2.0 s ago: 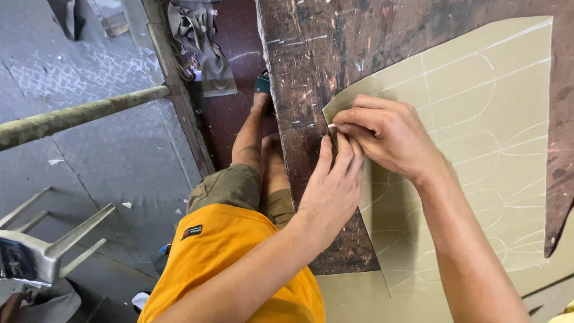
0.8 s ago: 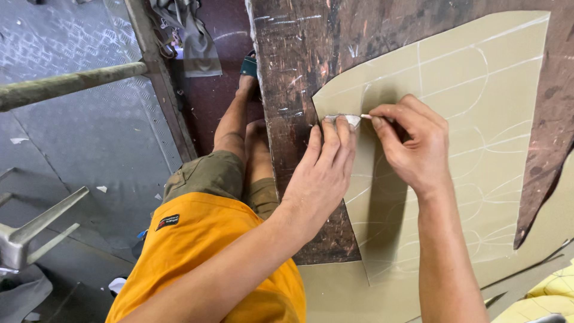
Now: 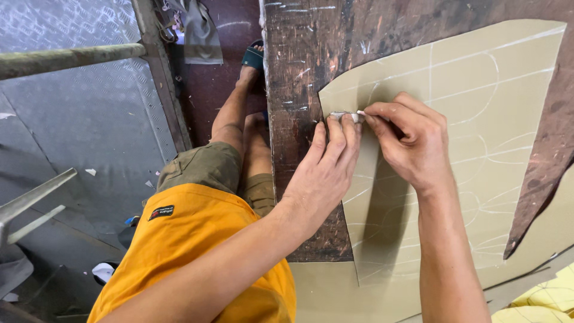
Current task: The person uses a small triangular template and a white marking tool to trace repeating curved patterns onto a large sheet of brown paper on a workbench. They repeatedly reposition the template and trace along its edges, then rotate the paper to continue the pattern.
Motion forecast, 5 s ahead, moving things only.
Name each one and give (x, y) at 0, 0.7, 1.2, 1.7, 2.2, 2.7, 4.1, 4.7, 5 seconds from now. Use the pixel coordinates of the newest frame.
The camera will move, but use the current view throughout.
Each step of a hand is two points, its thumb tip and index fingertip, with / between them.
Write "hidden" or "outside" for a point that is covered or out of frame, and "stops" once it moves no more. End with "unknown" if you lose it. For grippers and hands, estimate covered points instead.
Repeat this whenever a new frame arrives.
small white triangular template: (348, 118) (336, 116) (348, 117) (348, 117) (348, 117) (337, 115) hidden hidden hidden
white marking stick: (362, 113) (335, 110) (368, 82) (326, 110) (349, 106) (341, 110) (323, 115) (332, 111) (332, 109)
left hand: (336, 164)/(352, 120) (336, 167)/(340, 127) (335, 165)/(346, 121) (336, 168)/(340, 129) (338, 162)/(347, 122) (338, 163)/(344, 124) (338, 172)/(344, 135) (338, 168)/(347, 129) (337, 165)/(347, 127)
right hand: (371, 117)/(371, 109) (347, 114)/(342, 104) (377, 88)/(374, 77) (336, 109)/(333, 100) (356, 101)/(354, 96) (353, 114)/(349, 104) (337, 118)/(334, 110) (344, 112)/(341, 106) (342, 112)/(339, 106)

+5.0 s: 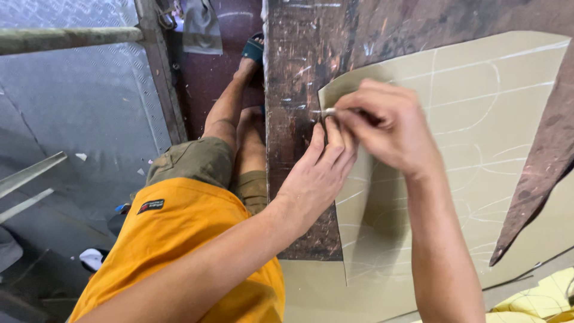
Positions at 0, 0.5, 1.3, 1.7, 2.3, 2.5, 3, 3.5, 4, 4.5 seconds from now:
brown sheet with white traced patterns: (446, 157) (446, 157) (446, 157) (446, 157) (446, 157) (446, 157) (446, 157) (427, 192) (470, 144) (461, 126)
small white triangular template: hidden (333, 115) (350, 121) (356, 125) (280, 201) (318, 196) (356, 181) (288, 217) (264, 224) (281, 232)
white marking stick: (331, 110) (342, 112) (406, 116) (432, 216) hidden hidden hidden hidden hidden hidden
left hand: (333, 167)/(345, 129) (334, 164)/(347, 125) (332, 166)/(353, 124) (341, 148)/(359, 114) (278, 200)/(288, 191) (312, 190)/(330, 174) (514, 42)/(530, 52) (506, 206)/(546, 195) outside (423, 52)/(439, 17)
right hand: (341, 114)/(338, 108) (354, 114)/(353, 107) (415, 120)/(417, 120) (440, 223)/(434, 218) (337, 258)/(326, 254) (308, 221)/(307, 209) (359, 192)/(344, 184) (288, 228)/(304, 234) (258, 234)/(268, 232) (363, 171)/(357, 196)

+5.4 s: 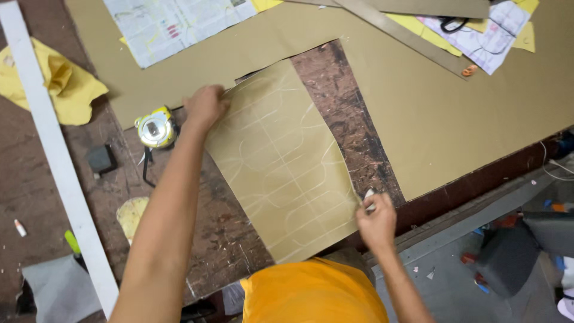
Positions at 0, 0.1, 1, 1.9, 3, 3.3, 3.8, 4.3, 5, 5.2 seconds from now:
brown sheet with white traced patterns: (282, 161) (284, 161) (290, 149) (303, 151) stops
small white triangular template: (370, 197) (382, 177) (400, 131) (346, 181) stops
left hand: (228, 103)/(223, 97) (217, 117)/(210, 111) (331, 192)/(314, 165) (347, 186)/(349, 171) (342, 187)/(342, 173) (342, 187)/(343, 174) (340, 186)/(342, 172) (341, 186)/(343, 172) (341, 187)/(341, 173) (326, 180)/(325, 167)
right hand: (360, 208)/(365, 208) (372, 187)/(379, 186) (405, 129)/(403, 126) (348, 178)/(349, 172) (351, 181)/(354, 172) (351, 185)/(350, 174) (350, 185)/(350, 174) (364, 172)/(359, 162) (356, 181)/(348, 170) (357, 182)/(349, 171)

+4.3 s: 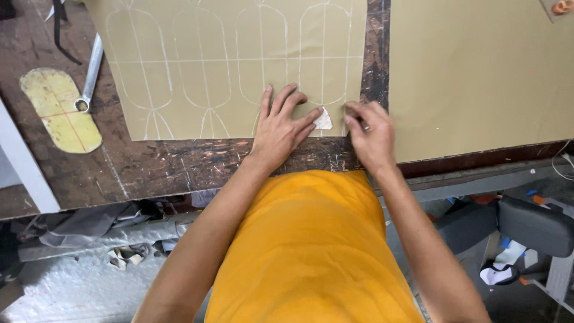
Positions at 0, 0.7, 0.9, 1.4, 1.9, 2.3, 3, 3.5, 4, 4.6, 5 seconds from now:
white marking stick: (365, 127) hidden hidden hidden (365, 126) (362, 122) (338, 109) (331, 106) (330, 114) (337, 130) (349, 118)
left hand: (312, 128)/(320, 111) (312, 129)/(318, 111) (294, 116)/(298, 98) (317, 125)/(321, 112) (316, 129)/(320, 115) (309, 130)/(319, 111) (315, 135)/(319, 113) stops
right hand: (346, 118)/(346, 103) (332, 127)/(327, 111) (334, 128)/(328, 112) (334, 128)/(328, 111) (345, 125)/(341, 111) (355, 116)/(353, 115) (337, 108)/(330, 104) (332, 107)/(328, 100) (337, 116)/(331, 112) (341, 132)/(336, 128) (342, 141)/(339, 137)

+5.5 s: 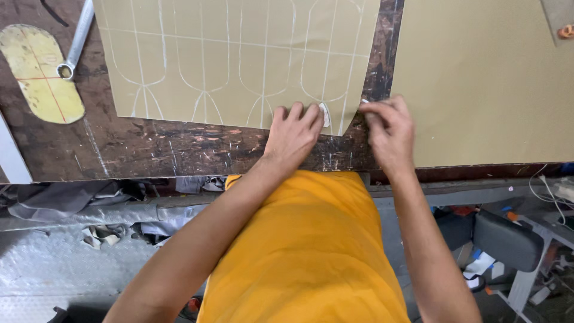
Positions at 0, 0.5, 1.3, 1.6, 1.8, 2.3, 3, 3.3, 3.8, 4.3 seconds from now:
small white triangular template: (325, 116) (319, 110) (316, 117) (314, 122) (314, 119) (313, 120) (310, 124) (309, 125) (314, 127) (309, 128)
white marking stick: (364, 103) (331, 100) (317, 103) (309, 116) (316, 101) (322, 103) (310, 114) (307, 119) (305, 126) (296, 136)
left hand: (305, 134)/(317, 111) (326, 138)/(320, 114) (336, 129)/(318, 117) (338, 129)/(320, 119) (337, 129)/(320, 119) (334, 126)/(315, 116) (335, 128)/(316, 119) (335, 128)/(319, 120) (337, 127)/(325, 122) (339, 125)/(325, 121)
right hand: (367, 109)/(361, 103) (333, 117)/(326, 106) (323, 98)/(315, 98) (315, 108)/(308, 109) (321, 94)/(313, 95) (331, 96)/(322, 98) (317, 107)/(309, 110) (315, 109)/(306, 115) (311, 116)/(303, 123) (302, 126)/(295, 131)

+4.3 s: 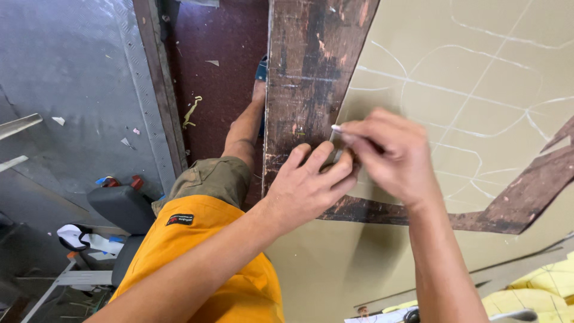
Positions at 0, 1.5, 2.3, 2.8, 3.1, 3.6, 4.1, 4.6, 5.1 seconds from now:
small white triangular template: (338, 144) (345, 147) (350, 150) (354, 152) (355, 152) (355, 154) (297, 189) (338, 237) (361, 268)
white marking stick: (337, 128) (355, 147) (382, 164) (373, 166) (366, 171) (428, 196) (347, 314) hidden hidden
left hand: (343, 188)/(352, 171) (339, 183)/(354, 167) (336, 186)/(359, 165) (339, 185)/(358, 164) (340, 182)/(360, 162) (332, 181)/(373, 163) (298, 189)/(303, 177) (338, 244)/(346, 240) (433, 88)/(497, 63)
right hand: (351, 139)/(348, 130) (366, 154)/(364, 146) (387, 171)/(389, 166) (375, 172)/(378, 170) (367, 177)/(371, 175) (428, 205)/(433, 198) (363, 290)/(356, 281) (338, 251)/(336, 244) (353, 218)/(357, 227)

